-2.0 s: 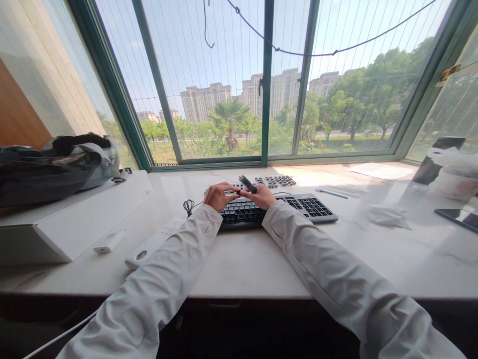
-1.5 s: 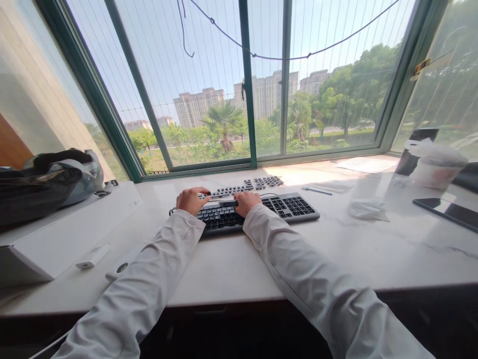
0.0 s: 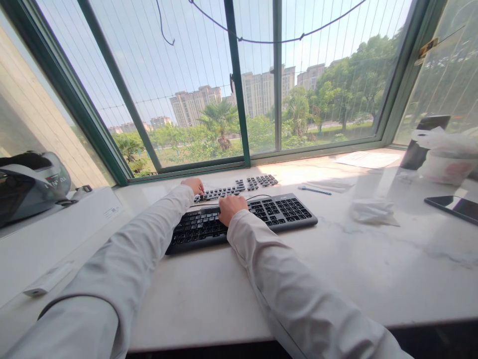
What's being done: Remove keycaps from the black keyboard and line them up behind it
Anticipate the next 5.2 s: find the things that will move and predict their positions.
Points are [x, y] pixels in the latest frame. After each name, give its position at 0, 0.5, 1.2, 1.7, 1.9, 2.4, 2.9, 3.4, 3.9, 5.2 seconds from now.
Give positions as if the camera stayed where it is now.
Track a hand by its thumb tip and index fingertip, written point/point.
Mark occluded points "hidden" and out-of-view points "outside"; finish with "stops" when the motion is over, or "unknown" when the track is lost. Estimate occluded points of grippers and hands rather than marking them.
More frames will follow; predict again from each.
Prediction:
dark handheld keycap puller: [212, 210] [212, 211] [220, 193] [209, 191] [207, 194] [201, 196] [199, 193] [196, 197] [193, 200] [234, 213]
small black keycap: [202, 196] [192, 200] hidden hidden hidden hidden hidden hidden hidden hidden
left hand: [205, 196]/[203, 192] [205, 183]/[203, 180] [193, 212]/[194, 210] [202, 220]/[206, 217] [197, 220]/[199, 221] [194, 224]/[193, 226] [192, 232]/[195, 226] [199, 225]/[201, 222] [199, 225]/[199, 223] [216, 206]/[220, 204]
right hand: [223, 212]/[222, 208] [224, 212]/[223, 207] [221, 197]/[222, 199] [192, 193]/[193, 196] [191, 195]/[193, 198] [185, 203]/[189, 205] [185, 196]/[192, 208] [181, 203]/[196, 215] [176, 211]/[191, 220] [236, 212]/[233, 207]

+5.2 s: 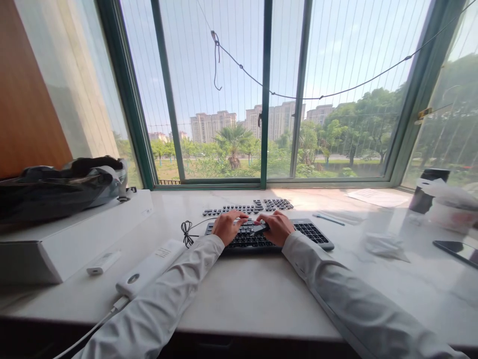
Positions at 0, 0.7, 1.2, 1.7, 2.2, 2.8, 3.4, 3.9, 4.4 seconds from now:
small black keycap: [242, 221] [246, 224] [247, 225] [250, 225] [243, 219] [219, 204] hidden hidden hidden
left hand: [247, 219]/[248, 218] [250, 223]/[252, 222] [250, 229]/[254, 222] [250, 228]/[254, 221] [243, 224]/[246, 218] [222, 205]/[221, 203] stops

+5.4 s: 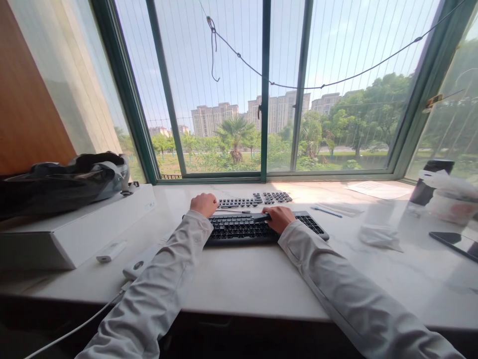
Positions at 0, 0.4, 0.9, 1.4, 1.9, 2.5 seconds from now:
dark handheld keycap puller: [261, 217] [260, 215] [239, 196] [237, 202] [232, 200] [229, 199]
left hand: [221, 204]/[216, 205] [215, 207]/[211, 208] [223, 221]/[223, 221] [222, 224]/[220, 225] [219, 225]/[215, 228] [217, 225]/[215, 227]
right hand: [270, 219]/[263, 214] [264, 217]/[258, 213] [227, 196]/[226, 201] [225, 200]/[223, 204] [220, 201]/[217, 207] [220, 199]/[219, 208]

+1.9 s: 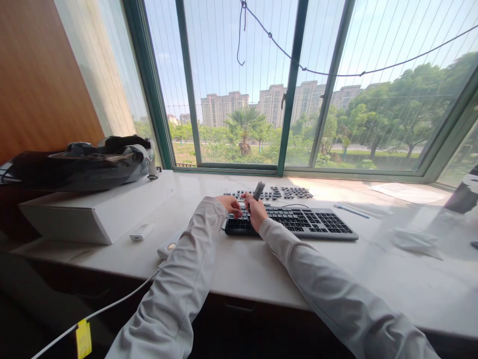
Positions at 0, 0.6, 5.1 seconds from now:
dark handheld keycap puller: [258, 191] [255, 191] [244, 198]
right hand: [246, 192]/[243, 197] [246, 190]/[244, 199] [234, 201]/[240, 210]

